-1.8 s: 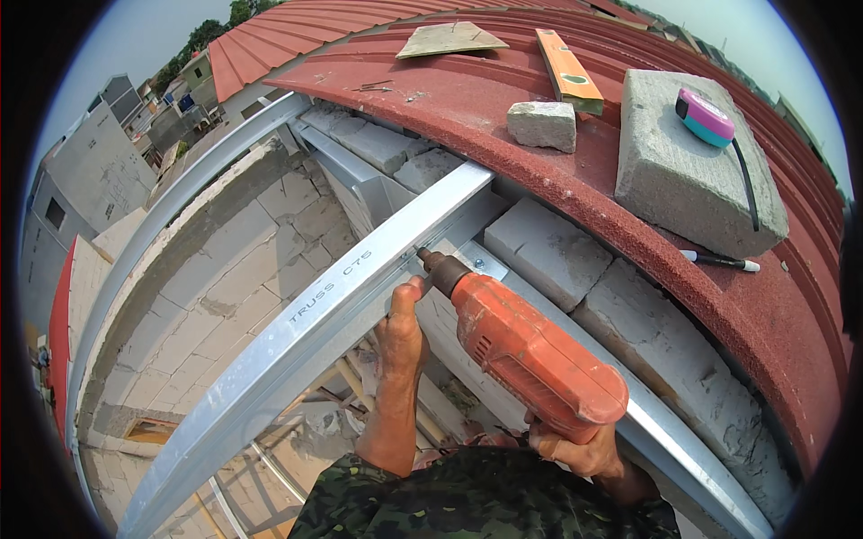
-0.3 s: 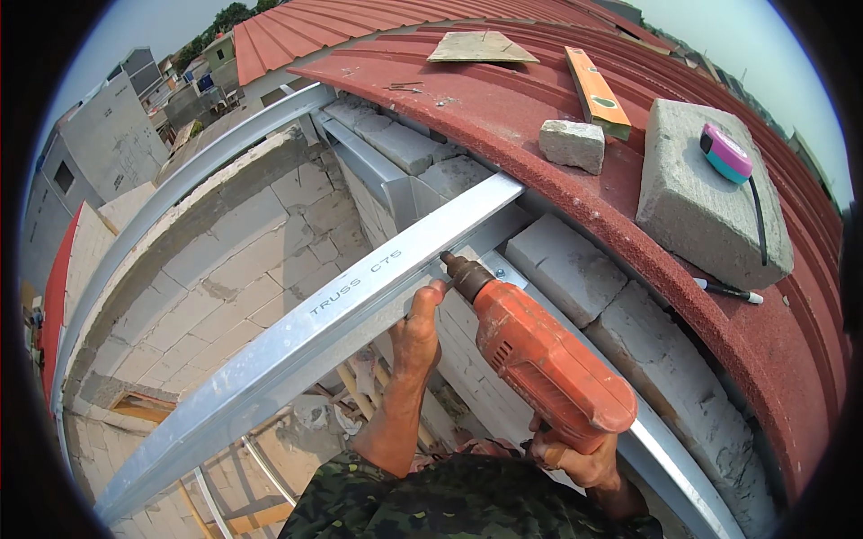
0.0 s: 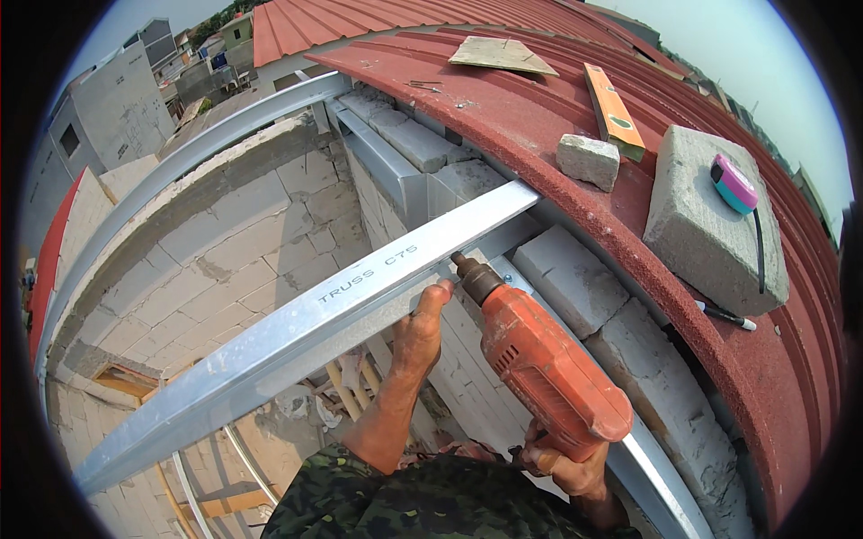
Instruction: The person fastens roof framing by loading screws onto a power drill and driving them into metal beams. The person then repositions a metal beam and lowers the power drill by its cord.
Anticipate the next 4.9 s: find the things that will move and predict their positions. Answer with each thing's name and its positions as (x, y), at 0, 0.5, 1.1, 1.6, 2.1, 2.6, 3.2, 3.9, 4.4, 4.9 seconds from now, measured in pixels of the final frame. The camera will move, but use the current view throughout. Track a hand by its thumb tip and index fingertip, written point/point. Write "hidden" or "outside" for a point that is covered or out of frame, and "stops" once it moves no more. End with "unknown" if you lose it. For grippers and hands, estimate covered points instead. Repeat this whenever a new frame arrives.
orange corded power drill: (546, 361) (548, 360) (550, 359) (551, 359) (551, 360) (548, 355) (550, 374) (540, 392) (518, 402) (506, 432)
left hand: (443, 288)/(443, 280) (445, 287)/(446, 281) (446, 286)/(448, 278) (448, 288)/(448, 282) (445, 289)/(448, 280) (446, 289)/(449, 284) (449, 284)/(441, 265) (339, 320)/(330, 279) (346, 321)/(336, 279) (327, 506)/(290, 454)
right hand: (538, 456)/(541, 410) (537, 457)/(536, 420) (542, 453)/(540, 419) (541, 455)/(540, 417) (539, 455)/(538, 416) (537, 450)/(536, 406) (534, 467)/(548, 402) (521, 480)/(517, 440) (511, 490)/(502, 462) (513, 502)/(504, 472)

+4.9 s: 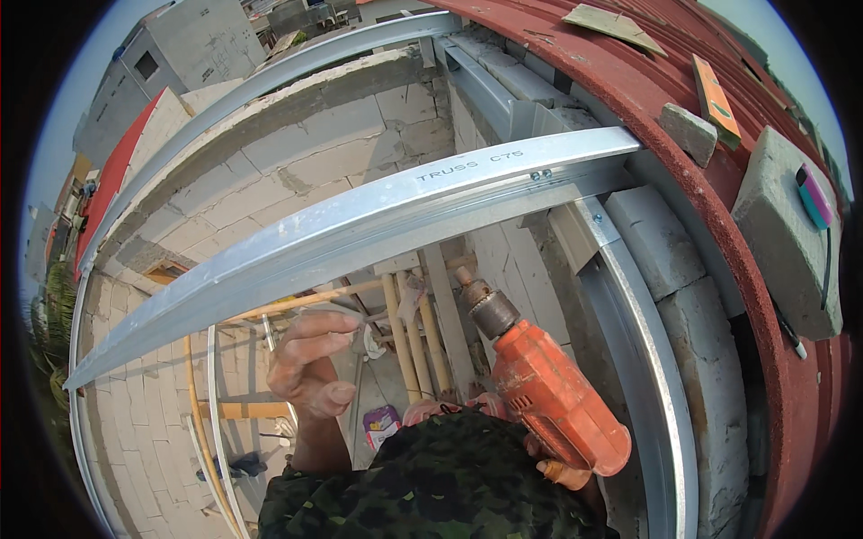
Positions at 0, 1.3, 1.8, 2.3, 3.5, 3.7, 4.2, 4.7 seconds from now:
orange corded power drill: (550, 393) (440, 337) (437, 339) (432, 346) (402, 377) (366, 379) (341, 415) (347, 439)
left hand: (357, 405)/(339, 342) (219, 258)/(218, 245) (226, 255)/(220, 238) (262, 269)/(201, 250) (386, 529)/(386, 524) outside outside outside
right hand: (531, 468)/(533, 434) (466, 379)/(460, 360) (462, 383)/(457, 363) (460, 384)/(452, 375) (436, 403)/(420, 385) (394, 396)/(386, 385) (362, 416)/(358, 412) (365, 434)/(364, 432)

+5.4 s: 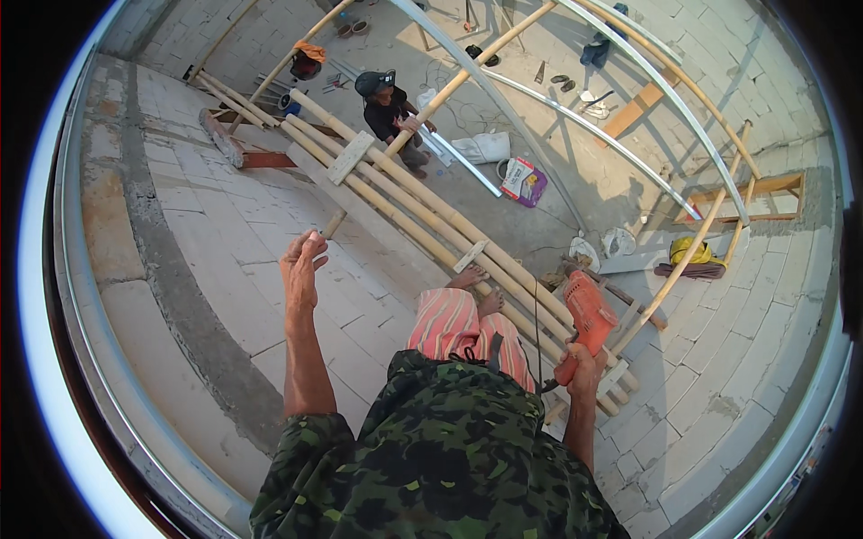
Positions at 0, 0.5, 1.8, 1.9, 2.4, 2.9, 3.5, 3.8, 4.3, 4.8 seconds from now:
orange corded power drill: (588, 313) (583, 344) (565, 355) (563, 356) (558, 352) (558, 350) (555, 349) (560, 347) (560, 356) (563, 355)
left hand: (313, 235)/(315, 232) (324, 245)/(326, 245) (326, 187)/(325, 186) (320, 175)/(319, 172) (386, 246)/(383, 243) (399, 258)/(397, 257) (418, 259)/(416, 257) (417, 255)/(414, 253) (406, 268)/(403, 265) (383, 278)/(382, 277)
right hand: (576, 343)/(574, 336) (569, 366)/(569, 360) (553, 371)/(554, 370) (552, 374)/(552, 374) (545, 369)/(545, 368) (541, 364)/(542, 367) (537, 364)/(538, 367) (544, 362)/(545, 364) (546, 369)/(546, 369) (552, 371)/(553, 373)

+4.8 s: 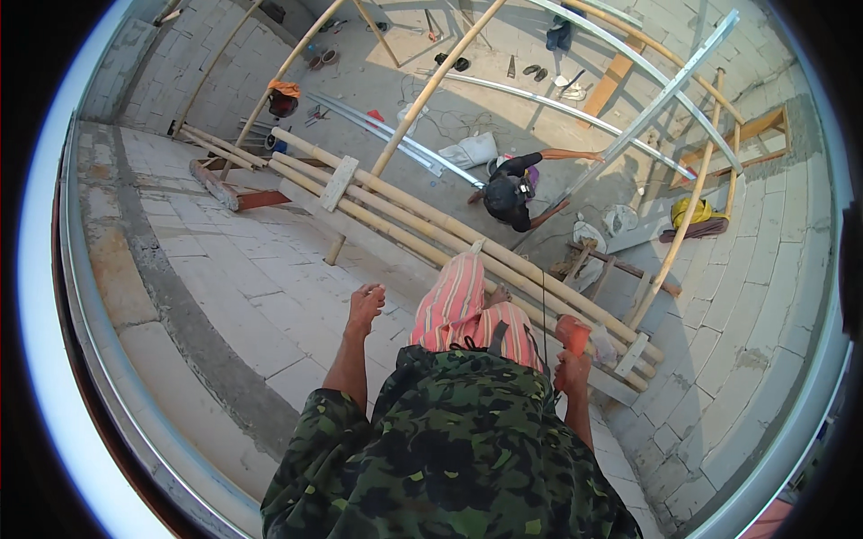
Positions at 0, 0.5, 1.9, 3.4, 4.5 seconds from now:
orange corded power drill: (572, 336) (566, 328) (499, 347) (464, 388) (480, 420)
left hand: (383, 288)/(383, 287) (364, 276)/(363, 277) (358, 177)/(359, 181) (715, 499)/(751, 525) (726, 482)/(752, 513)
right hand: (563, 354)/(565, 355) (552, 346)/(554, 346) (486, 341)/(488, 341) (455, 375)/(452, 375) (458, 399)/(457, 398)

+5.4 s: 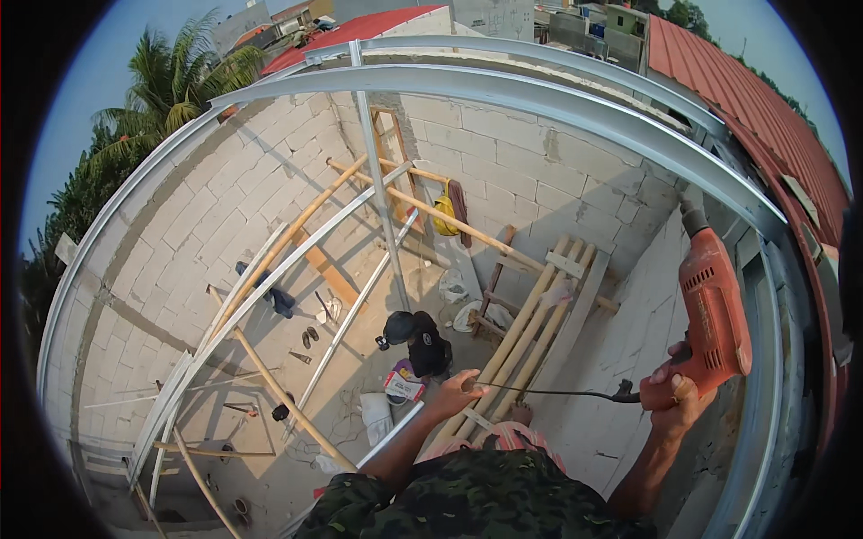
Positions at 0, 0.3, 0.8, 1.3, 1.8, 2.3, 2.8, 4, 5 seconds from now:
orange corded power drill: (712, 313) (814, 329) hidden hidden hidden hidden hidden hidden hidden
left hand: (486, 389)/(474, 369) (478, 405)/(468, 389) (466, 415)/(461, 403) (446, 407)/(441, 399) (442, 407)/(437, 398) (442, 404)/(438, 395) (452, 401)/(447, 393) (513, 380)/(509, 377) (526, 360)/(523, 352)
right hand: (682, 376)/(690, 337) (772, 387)/(787, 338) unknown

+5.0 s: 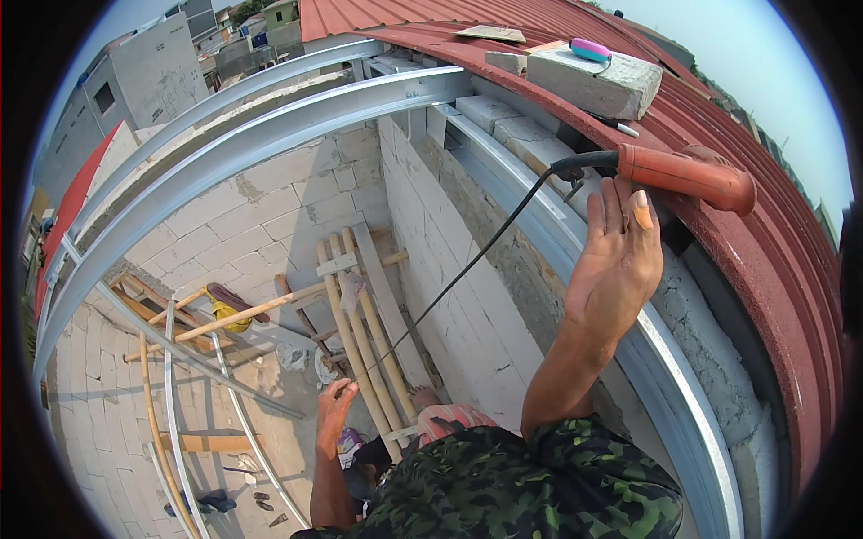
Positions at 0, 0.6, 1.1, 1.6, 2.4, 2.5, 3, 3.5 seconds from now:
pink and teal tape measure: (589, 51) (589, 51) (589, 51) (545, 53) (331, 112) (332, 310) (376, 438) (395, 440)
left hand: (353, 389)/(349, 382) (378, 403)/(375, 400) (376, 479)/(380, 481) (381, 474)/(384, 475) (317, 446)/(315, 431) (324, 454)/(327, 430) (348, 466)/(359, 444) (359, 483)/(351, 461)
right hand: (650, 206)/(635, 181) outside (481, 2)/outside unknown

